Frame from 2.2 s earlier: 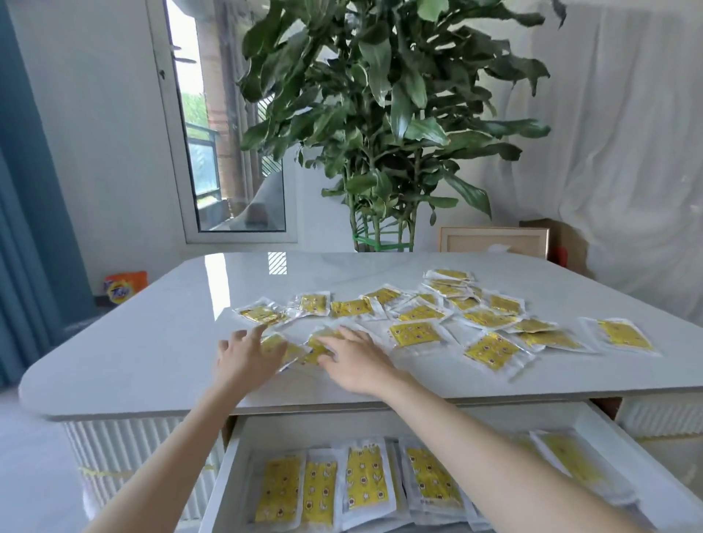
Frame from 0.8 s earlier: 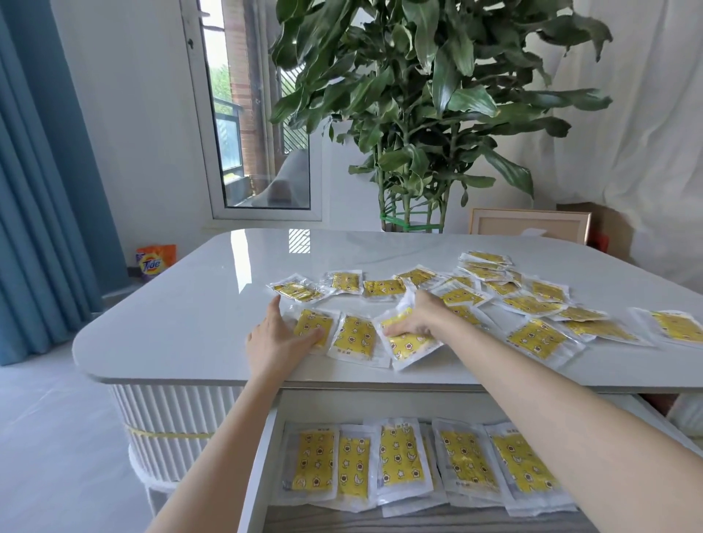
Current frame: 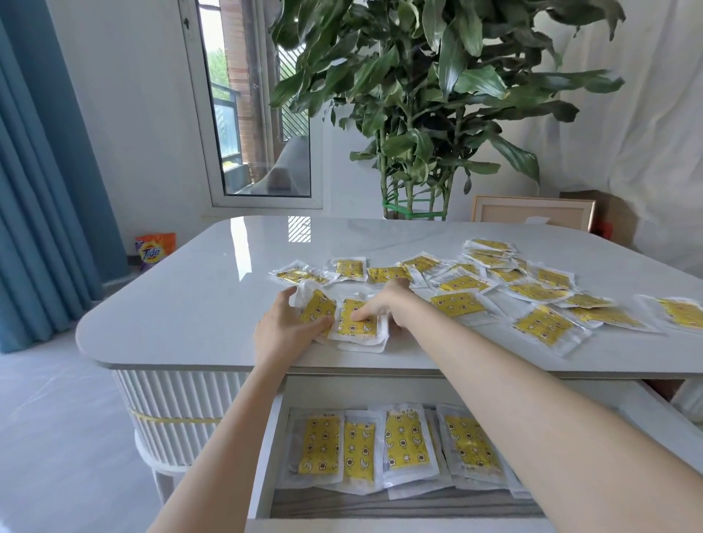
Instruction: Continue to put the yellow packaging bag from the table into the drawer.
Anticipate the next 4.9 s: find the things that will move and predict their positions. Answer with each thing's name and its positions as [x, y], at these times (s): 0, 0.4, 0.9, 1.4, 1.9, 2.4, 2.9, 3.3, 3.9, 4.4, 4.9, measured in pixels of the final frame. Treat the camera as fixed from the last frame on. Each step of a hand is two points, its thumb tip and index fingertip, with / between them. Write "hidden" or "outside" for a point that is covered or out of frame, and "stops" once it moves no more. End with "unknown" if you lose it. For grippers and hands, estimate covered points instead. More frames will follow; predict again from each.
yellow packet: [316, 308] [322, 314] [349, 413] [331, 442] [332, 445] [323, 445] [319, 445] hidden hidden hidden hidden
yellow packet: [360, 339] [377, 344] [447, 470] [423, 483] [408, 468] [375, 457] [369, 466] [369, 466] [365, 449] [361, 440] [361, 440]
yellow packet: [358, 319] [372, 318] [419, 402] [405, 433] [398, 427] [376, 422] [366, 421] [311, 438] [318, 452] [304, 452] [303, 440]
left hand: [331, 313]/[295, 283] [339, 317]/[305, 300] [348, 408]/[342, 395] [320, 457]/[320, 427] [321, 476]/[348, 401] [313, 493]/[333, 412] [305, 474]/[310, 399] [290, 476]/[311, 395] [317, 489]/[351, 411] [341, 463]/[354, 399] [385, 367]/[393, 332]
right hand: [347, 313]/[399, 286] [364, 322]/[399, 300] [428, 407]/[433, 411] [410, 446]/[413, 441] [400, 437]/[399, 432] [380, 420]/[389, 415] [389, 408]/[381, 408] [344, 419]/[335, 419] [382, 484]/[354, 424] [399, 450]/[376, 419] [464, 358]/[448, 350]

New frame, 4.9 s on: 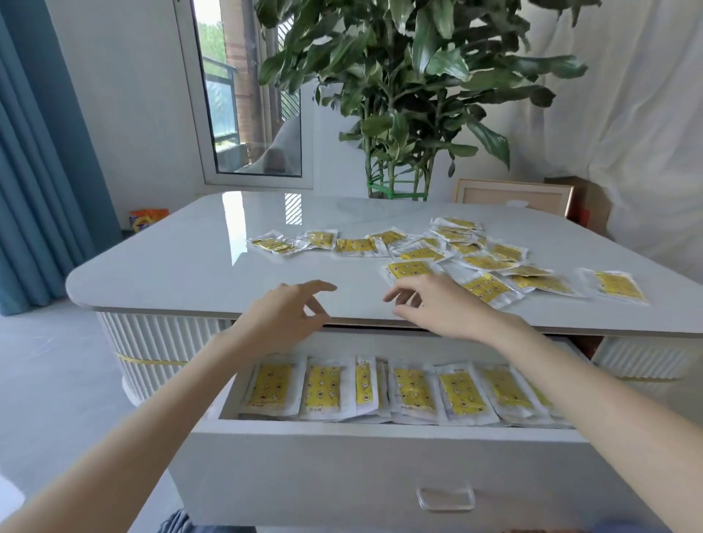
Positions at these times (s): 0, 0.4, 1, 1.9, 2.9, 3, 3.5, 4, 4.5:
yellow packet: [274, 244] [274, 244] [274, 242] [292, 269] [304, 289] [304, 290] [305, 280] [340, 271] [348, 269]
yellow packet: [321, 238] [321, 238] [321, 238] hidden [336, 287] [340, 288] [341, 283] [373, 271] [378, 270]
yellow packet: [356, 245] [356, 245] [353, 241] [340, 282] [363, 281] [364, 281] [370, 269] [428, 265] [422, 277]
yellow packet: [410, 269] [410, 269] [405, 258] [373, 289] hidden hidden hidden hidden [431, 298]
left hand: [327, 312]/[338, 285] [330, 264]/[322, 233] [327, 253]/[323, 241] [302, 255]/[301, 254] [333, 284]/[298, 251] [334, 284]/[298, 257] [331, 274]/[309, 265] [362, 259]/[352, 260] [367, 252]/[356, 253]
right hand: [394, 306]/[383, 300] [390, 282]/[389, 262] [351, 258]/[358, 247] [374, 262]/[380, 281] [355, 283]/[383, 265] [353, 290]/[385, 270] [360, 268]/[391, 257] [430, 240]/[462, 236] [401, 269]/[443, 248]

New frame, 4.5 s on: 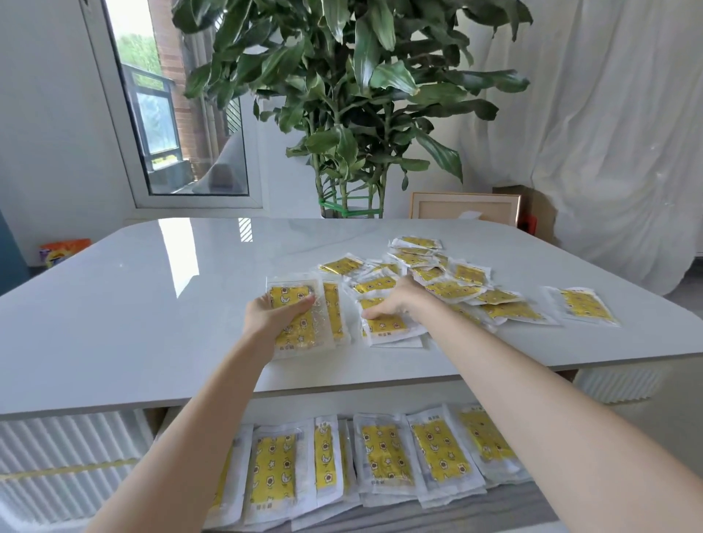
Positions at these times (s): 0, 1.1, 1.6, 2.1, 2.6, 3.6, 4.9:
yellow packet: [294, 318] [281, 395] [307, 455] [337, 446] [363, 440] [387, 435] [368, 453]
yellow packet: [333, 311] [350, 404] [373, 469] [387, 456] [416, 446] [446, 436] hidden
yellow packet: [383, 316] [430, 398] [436, 444] [416, 435] [448, 427] [439, 446] [439, 446]
yellow packet: [395, 339] [426, 440] [432, 485] [427, 473] hidden hidden hidden
left hand: [317, 296]/[304, 298] [309, 389]/[311, 393] [332, 456]/[330, 467] [353, 439]/[350, 440] [382, 430]/[379, 434] [407, 422]/[400, 426] [357, 444]/[342, 394]
right hand: [359, 310]/[404, 279] [417, 399]/[418, 409] [430, 457]/[431, 460] [415, 439]/[419, 430] [458, 409]/[469, 406] [444, 428]/[450, 416] [411, 444]/[388, 422]

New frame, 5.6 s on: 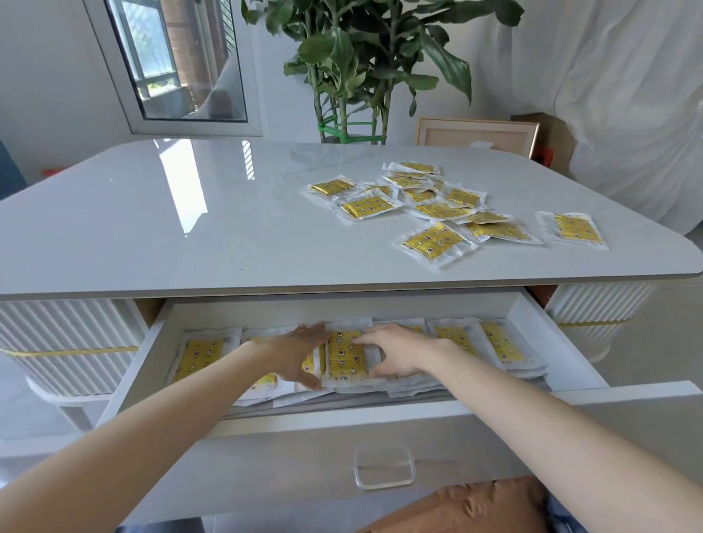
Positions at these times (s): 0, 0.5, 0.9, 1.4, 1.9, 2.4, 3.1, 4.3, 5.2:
yellow packet: [332, 187] [332, 187] [332, 187] [332, 187] [336, 187] [292, 208] [280, 227] [297, 222] [257, 322]
yellow packet: [367, 206] [367, 206] [367, 206] [367, 206] [364, 211] [327, 237] [317, 243] [379, 232] [356, 321]
yellow packet: [433, 242] [433, 242] [425, 244] [396, 232] [391, 229] [376, 237] hidden [363, 253] [340, 360]
left hand: [323, 383]/[333, 325] [337, 328]/[345, 305] [348, 238]/[353, 219] [351, 200]/[343, 182] [355, 197]/[349, 188] [314, 220]/[310, 209] [285, 227]/[267, 206] [300, 219]/[277, 194] [243, 324]/[258, 284]
right hand: [368, 371]/[349, 334] [385, 309]/[372, 305] [421, 247]/[417, 235] [391, 229]/[384, 221] [379, 220]/[379, 220] [358, 235]/[366, 246] [299, 253]/[355, 217] [350, 237]/[400, 214] [336, 344]/[332, 335]

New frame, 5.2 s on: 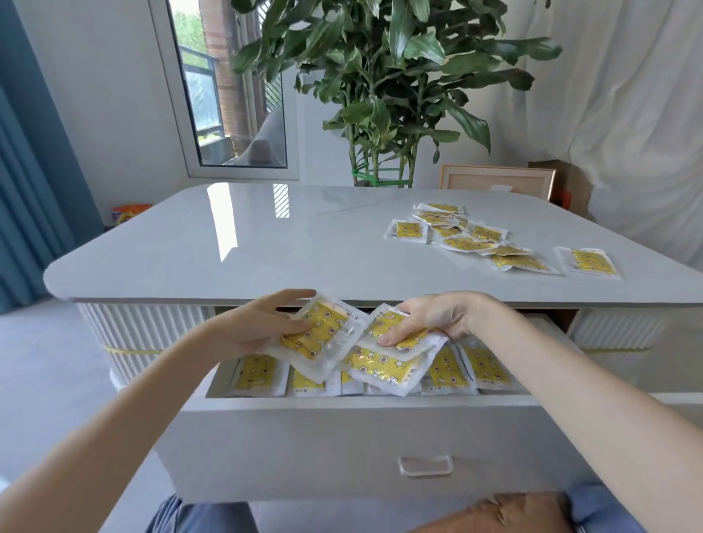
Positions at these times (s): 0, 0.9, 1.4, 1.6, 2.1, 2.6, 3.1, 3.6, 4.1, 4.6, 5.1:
yellow packet: [316, 330] [270, 360] [277, 355] stops
yellow packet: [399, 331] [360, 347] [376, 354] [406, 357] [431, 363] stops
yellow packet: [384, 365] [334, 369] [334, 371] [342, 369] [344, 374] [339, 374] [333, 364] stops
yellow packet: [468, 243] [468, 243] [468, 243] [468, 243] [468, 243] [468, 243] [468, 243] [468, 243] [471, 243] [438, 251] [340, 265]
yellow packet stack: [513, 257] [513, 257] [513, 257] [513, 257] [513, 257] [513, 257] [513, 257] [513, 257] [509, 253] [485, 262] [384, 274]
left hand: [309, 328]/[318, 299] [259, 370]/[276, 351] [318, 405]/[339, 344] [336, 401]/[348, 340] [356, 396]/[359, 335] [356, 394]/[356, 339] [397, 339]/[398, 314] [427, 260]/[424, 235] [466, 252]/[467, 234] [426, 255]/[432, 254] [332, 266]/[330, 269]
right hand: [384, 348]/[378, 343] [340, 361]/[354, 353] [369, 351]/[379, 346] [403, 352]/[408, 351] [446, 350]/[446, 346] [418, 378]/[405, 354] [451, 311]/[436, 308] [496, 264]/[494, 245] [484, 256]/[486, 242] [465, 266]/[465, 245] [379, 252]/[376, 278]

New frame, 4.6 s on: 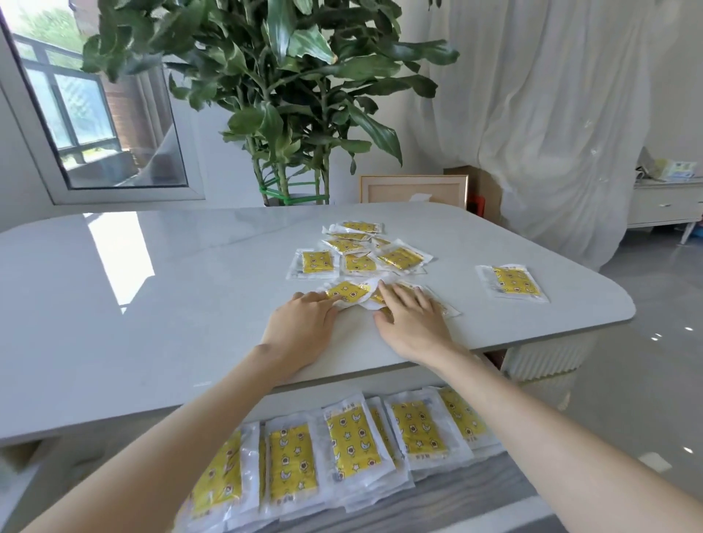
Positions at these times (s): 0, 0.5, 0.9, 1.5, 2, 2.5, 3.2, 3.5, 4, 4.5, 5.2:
yellow packet: [347, 292] [205, 337] [187, 335] [198, 335] [200, 337] [217, 374] [136, 530] [155, 495] [167, 509] stops
yellow packet stack: [404, 299] [271, 341] [255, 322] [310, 319] [301, 334] [324, 349] [283, 477] [281, 462] [297, 453] [355, 430] [408, 416]
left hand: [332, 300]/[342, 295] [193, 341]/[192, 344] [197, 350]/[170, 306] [198, 325]/[158, 300] [203, 327]/[168, 302] [210, 362]/[192, 318] [130, 526]/[139, 517] [135, 517]/[141, 490] outside/[201, 455] [240, 497]/[264, 415] [368, 478]/[362, 422]
right hand: [381, 308]/[380, 279] [258, 316]/[266, 343] [240, 340]/[264, 278] [310, 324]/[314, 311] [256, 359]/[310, 323] [297, 357]/[322, 338] [270, 473]/[277, 487] [266, 467]/[274, 468] [284, 452]/[293, 445] [342, 436]/[360, 423] [400, 411]/[427, 400]

